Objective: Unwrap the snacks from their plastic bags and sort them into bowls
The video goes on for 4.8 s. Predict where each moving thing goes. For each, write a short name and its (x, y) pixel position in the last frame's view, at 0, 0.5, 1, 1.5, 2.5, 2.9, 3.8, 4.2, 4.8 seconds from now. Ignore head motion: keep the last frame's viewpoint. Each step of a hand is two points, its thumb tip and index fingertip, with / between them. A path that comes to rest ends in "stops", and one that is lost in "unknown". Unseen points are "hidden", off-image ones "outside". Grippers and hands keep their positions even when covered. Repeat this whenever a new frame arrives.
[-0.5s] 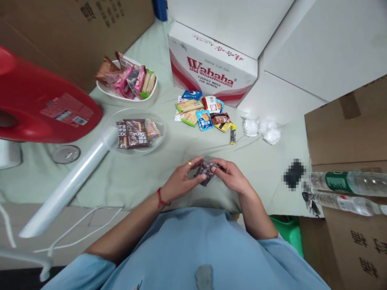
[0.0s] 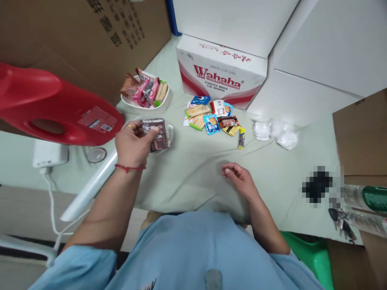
brown cocoa snack packet in plastic wrap: (154, 134) (162, 133) stops
clear plastic wrap: (262, 130) (262, 130) (262, 129) (240, 130) (226, 169) (226, 171) (216, 176) (215, 166) (215, 167)
left hand: (163, 128)/(153, 125) (163, 127)/(160, 129) (187, 168)/(193, 165) (193, 180)/(197, 180) (218, 169)/(212, 169) (214, 171)/(208, 170) (211, 164)/(207, 169) (200, 157)/(198, 164) (197, 155)/(194, 162)
right hand: (225, 170)/(222, 169) (233, 177)/(231, 178) (268, 130)/(265, 129) (247, 132)/(247, 132) (236, 170)/(236, 171) (234, 172)/(235, 169) (235, 176)/(234, 177) (242, 174)/(240, 176) (235, 173)/(237, 159)

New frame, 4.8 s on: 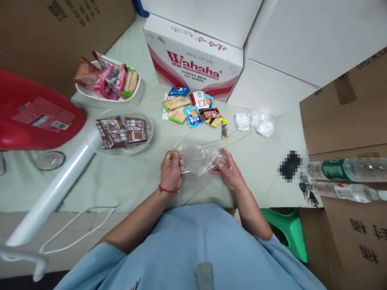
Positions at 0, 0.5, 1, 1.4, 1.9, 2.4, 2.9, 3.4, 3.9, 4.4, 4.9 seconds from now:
clear plastic wrap: (200, 159) (203, 159) (209, 157) (210, 158) (217, 158) (221, 162) (210, 164) (214, 168) (214, 172) (193, 166) (199, 167)
left hand: (180, 149)/(177, 156) (179, 142)/(178, 149) (184, 154)/(181, 151) (187, 160)/(187, 157) (191, 164)/(184, 157) (196, 168)/(191, 159) (182, 170)/(182, 160) (198, 160)/(195, 160) (195, 162)/(194, 164) (179, 183)/(173, 161) (174, 157)/(175, 163)
right hand: (220, 162)/(221, 150) (228, 165)/(231, 158) (232, 164)/(233, 158) (235, 157)/(237, 151) (193, 155)/(193, 157) (199, 159)/(203, 161) (201, 172)/(202, 174) (217, 181)/(216, 181) (231, 163)/(223, 167) (192, 165)/(190, 166) (224, 164)/(223, 167)

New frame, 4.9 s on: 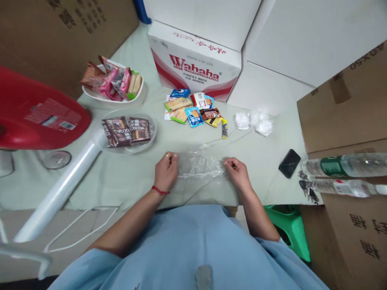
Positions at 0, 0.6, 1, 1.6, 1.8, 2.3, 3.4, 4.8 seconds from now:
clear plastic wrap: (201, 165) (203, 164) (202, 165) (220, 165) (225, 161) (217, 168) (213, 146) (207, 155)
left hand: (176, 155)/(177, 161) (174, 165)/(176, 170) (178, 157)/(173, 148) (189, 155)/(189, 153) (189, 158)/(189, 151) (193, 170)/(195, 170) (188, 161)/(192, 153) (191, 152)/(187, 138)
right hand: (225, 162)/(224, 166) (223, 141)/(220, 147) (222, 148)/(220, 152) (243, 159)/(238, 157) (251, 156)/(250, 151) (214, 153)/(213, 155) (198, 165)/(194, 163) (233, 151)/(232, 145)

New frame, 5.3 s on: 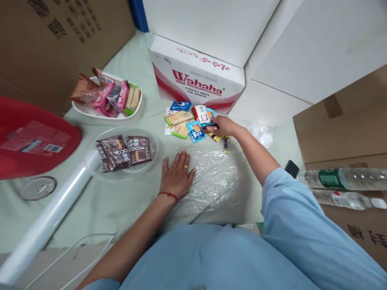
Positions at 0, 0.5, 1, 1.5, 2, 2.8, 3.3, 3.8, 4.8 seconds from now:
clear plastic wrap: (209, 179) (209, 179) (209, 179) (209, 179) (209, 179) (209, 179) (207, 181) (210, 169) (203, 163)
yellow and brown snack packets: (213, 130) (218, 133) (213, 163) (210, 170) (209, 171) (210, 173) stops
left hand: (194, 169)/(190, 154) (194, 169)/(191, 154) (193, 167)/(188, 153) (187, 169)/(187, 155) (188, 169)/(188, 155) (183, 170)/(182, 154) (173, 202)/(180, 201) (181, 162)/(178, 172) (204, 180)/(212, 174)
right hand: (215, 134)/(211, 124) (223, 140)/(212, 128) (213, 170)/(209, 157) (213, 176)/(209, 163) (212, 179)/(208, 164) (216, 185)/(216, 170) (229, 202)/(227, 203) (234, 161)/(232, 161) (216, 158)/(210, 154)

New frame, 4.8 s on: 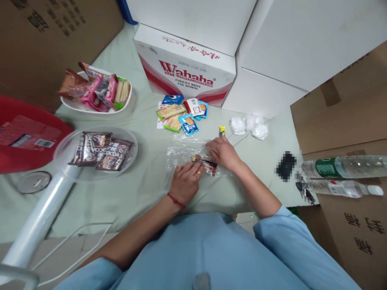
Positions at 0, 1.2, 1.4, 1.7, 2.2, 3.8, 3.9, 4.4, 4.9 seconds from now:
clear plastic wrap: (192, 155) (188, 164) (196, 164) (208, 164) (214, 162) (200, 169) (195, 179) (131, 154) (106, 137)
yellow and brown snack packets: (206, 166) (200, 163) (200, 163) (203, 164) (210, 163) (201, 168) (196, 178) (131, 154) (106, 137)
left hand: (197, 172)/(206, 167) (163, 160)/(165, 162) (181, 164)/(177, 165) (197, 163)/(197, 162) (201, 172)/(207, 164) (182, 177)/(181, 165) (192, 183)/(190, 166) (130, 151)/(121, 145) (88, 134)/(79, 135)
right hand: (209, 150)/(203, 147) (204, 172)/(192, 168) (203, 172)/(192, 167) (201, 173)/(193, 171) (225, 164)/(223, 155) (204, 164)/(201, 158) (199, 173)/(196, 167) (205, 173)/(201, 170) (213, 172)/(211, 173)

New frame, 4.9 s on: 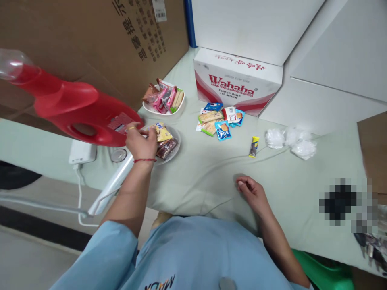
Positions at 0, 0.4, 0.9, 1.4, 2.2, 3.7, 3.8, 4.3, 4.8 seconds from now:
white bowl: (164, 103) (164, 103) (166, 102) (175, 106) (237, 116) (297, 192) stops
bunch of pink, brown and green snack packets: (163, 97) (163, 97) (165, 94) (172, 97) (212, 100) (216, 115) stops
crumpled clear plastic wrap: (304, 149) (304, 149) (304, 149) (304, 149) (304, 149) (305, 148) (303, 149) (249, 170) (233, 175)
left hand: (152, 128)/(148, 128) (157, 126)/(154, 128) (177, 106)/(168, 102) (185, 111)/(185, 108) (217, 115)/(212, 115) (193, 197)/(195, 196) (193, 197)/(195, 196) (226, 174)/(227, 168) (218, 170)/(213, 169)
right hand: (239, 182)/(236, 182) (233, 183)/(230, 184) (248, 184)/(243, 185) (251, 188)/(245, 187) (252, 190)/(246, 188) (310, 152)/(314, 146) (311, 153)/(313, 151) (255, 180)/(256, 180) (252, 177)/(253, 181)

